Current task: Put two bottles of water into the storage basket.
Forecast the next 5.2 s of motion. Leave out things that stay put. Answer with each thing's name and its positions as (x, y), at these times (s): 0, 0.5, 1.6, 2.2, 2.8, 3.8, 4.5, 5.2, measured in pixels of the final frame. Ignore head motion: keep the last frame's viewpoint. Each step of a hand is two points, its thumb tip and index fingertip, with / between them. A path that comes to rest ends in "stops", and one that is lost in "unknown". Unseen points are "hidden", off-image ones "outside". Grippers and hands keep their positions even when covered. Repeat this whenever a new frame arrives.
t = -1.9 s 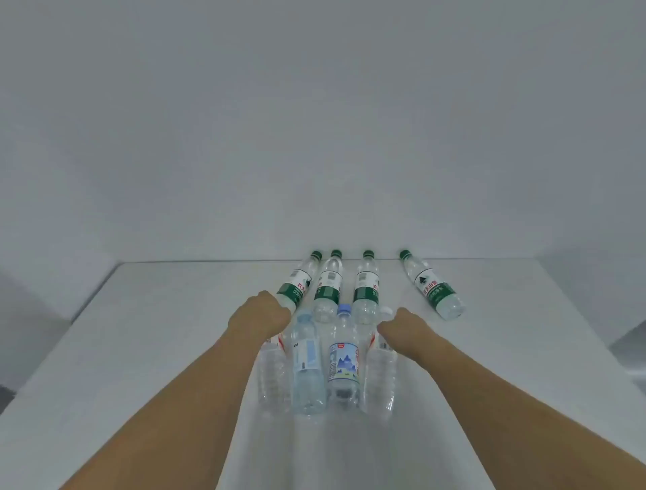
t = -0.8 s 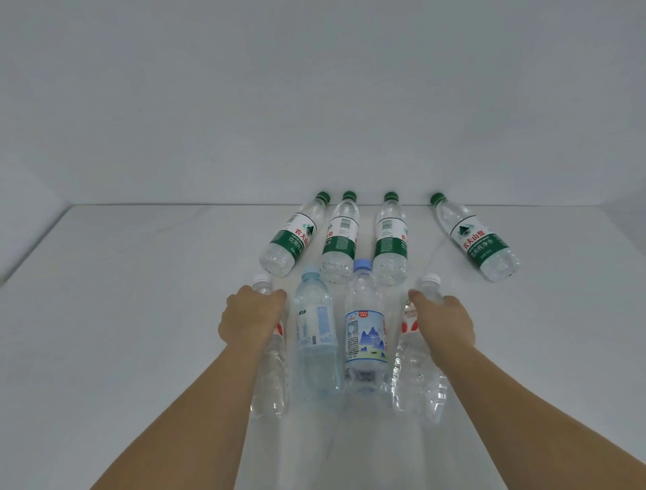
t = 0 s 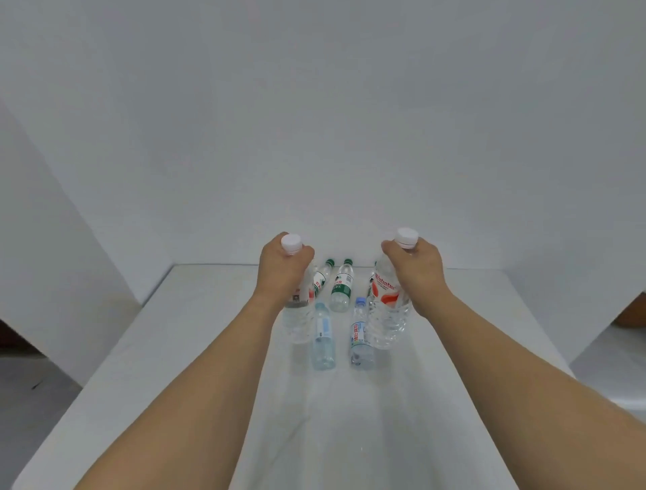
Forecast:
clear bottle with red label and white cap: (298, 293) (237, 304) hidden hidden hidden outside outside outside
clear bottle with red label and white cap: (391, 293) (339, 301) outside hidden outside outside outside outside
left hand: (306, 252)/(299, 255) (250, 246)/(239, 250) unknown
right hand: (385, 242)/(391, 254) (325, 245)/(333, 256) outside unknown

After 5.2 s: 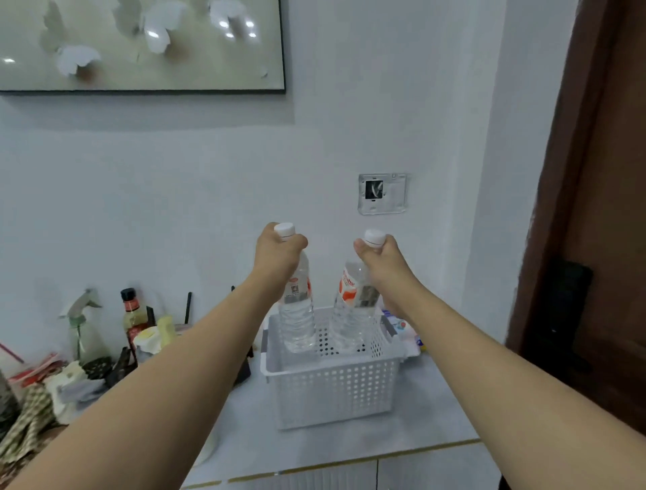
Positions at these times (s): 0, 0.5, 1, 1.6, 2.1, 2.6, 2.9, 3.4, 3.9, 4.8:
clear bottle with red label and white cap: (295, 293) (289, 305) (287, 320) (285, 318) (279, 317) (279, 317) hidden hidden hidden hidden
clear bottle with red label and white cap: (356, 296) (326, 305) (307, 315) (306, 316) (299, 310) (299, 310) hidden hidden hidden hidden
left hand: (302, 239)/(295, 234) (300, 286)/(291, 280) (292, 302)/(281, 300) (286, 300)/(280, 299) (300, 274)/(297, 267) (390, 278)/(381, 282) (562, 314)/(554, 299) unknown
right hand: (359, 237)/(365, 238) (318, 286)/(327, 282) (299, 305)/(309, 303) (301, 305)/(310, 301) (338, 281)/(345, 273) (452, 295)/(470, 277) outside unknown

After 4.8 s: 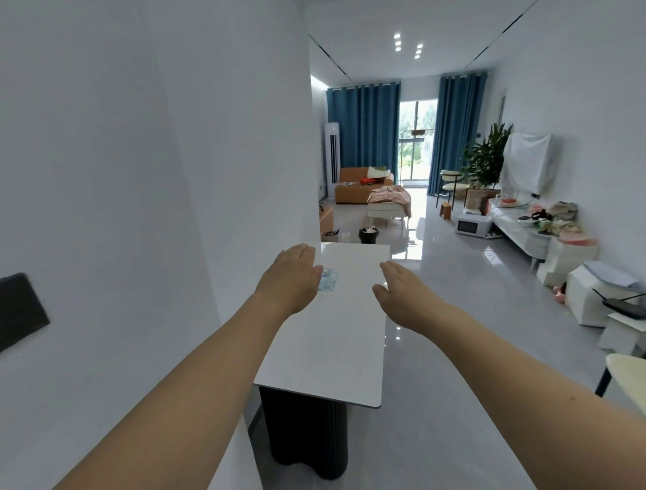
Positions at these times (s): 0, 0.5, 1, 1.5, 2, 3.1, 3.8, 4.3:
left hand: (316, 264)/(310, 254) (351, 230)/(347, 225) (379, 215)/(374, 210) (401, 197)/(397, 196) (397, 187)/(393, 185) (329, 191)/(319, 191) (304, 247)/(306, 250) (305, 275)/(307, 279)
right hand: (378, 284)/(385, 261) (390, 244)/(395, 231) (409, 220)/(413, 212) (430, 198)/(430, 195) (420, 189)/(420, 187) (343, 191)/(337, 188) (316, 239)/(315, 241) (310, 272)/(313, 272)

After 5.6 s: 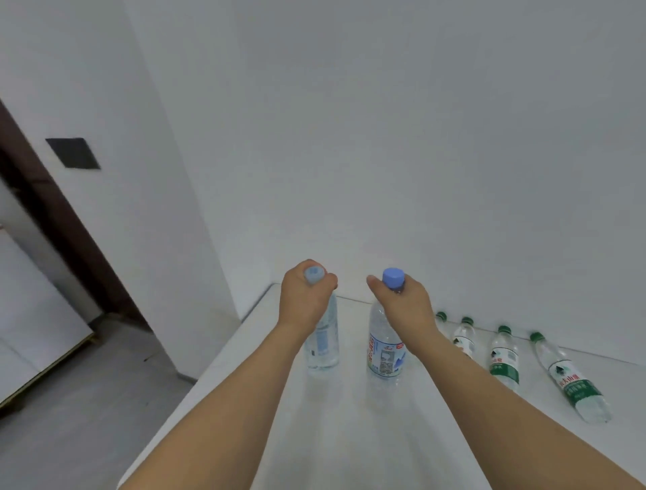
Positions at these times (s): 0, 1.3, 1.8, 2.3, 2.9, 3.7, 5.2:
pale blue water bottle: (321, 325) outside outside outside outside outside outside
bottle with blue cap and colorful label: (388, 331) outside outside outside outside outside outside
left hand: (332, 282)/(325, 286) outside outside outside outside outside outside
right hand: (372, 276)/(389, 294) outside outside outside outside outside outside

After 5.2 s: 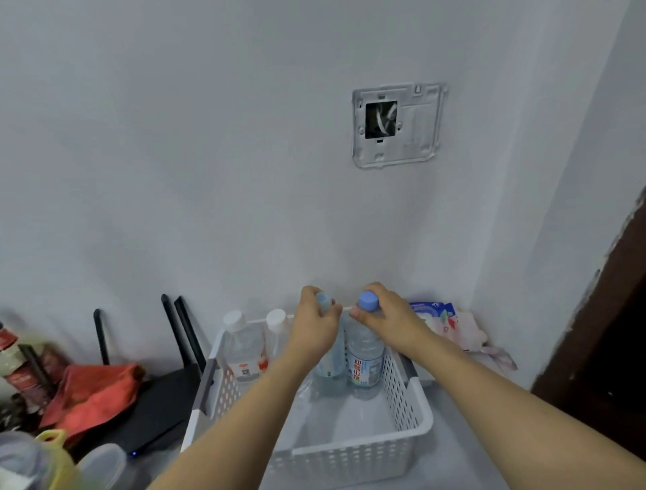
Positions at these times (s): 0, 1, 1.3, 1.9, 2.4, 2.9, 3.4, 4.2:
pale blue water bottle: (329, 346) (320, 389) (320, 389) (320, 389) hidden hidden hidden hidden
bottle with blue cap and colorful label: (365, 348) (359, 363) (359, 363) (359, 363) hidden hidden hidden hidden
left hand: (336, 302)/(327, 297) (325, 279)/(320, 274) (372, 284)/(364, 279) outside unknown
right hand: (348, 309)/(361, 302) (388, 298)/(396, 271) (467, 295)/(487, 258) unknown

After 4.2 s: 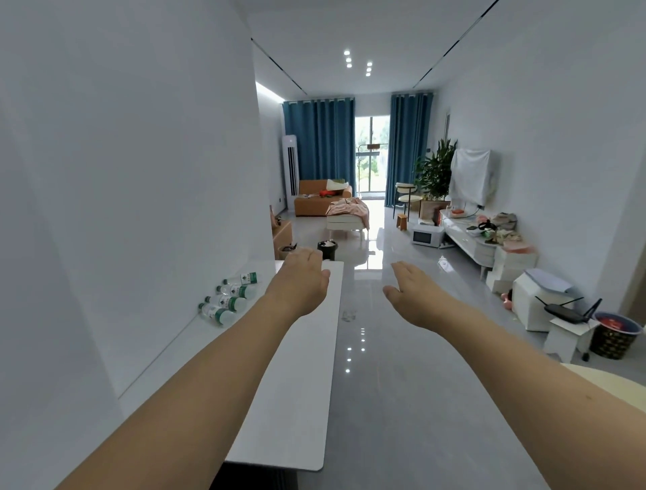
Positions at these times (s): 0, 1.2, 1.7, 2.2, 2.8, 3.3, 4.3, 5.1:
left hand: (325, 268)/(318, 255) (381, 205)/(376, 200) (363, 198)/(359, 195) (336, 190)/(333, 191) (270, 201)/(259, 200) (247, 218)/(234, 219) (214, 291)/(203, 302) (217, 299)/(206, 304)
right hand: (389, 284)/(397, 262) (413, 207)/(414, 201) (387, 199)/(389, 194) (357, 193)/(357, 190) (286, 202)/(279, 199) (258, 219)/(246, 216) (220, 282)/(219, 286) (217, 290)/(220, 292)

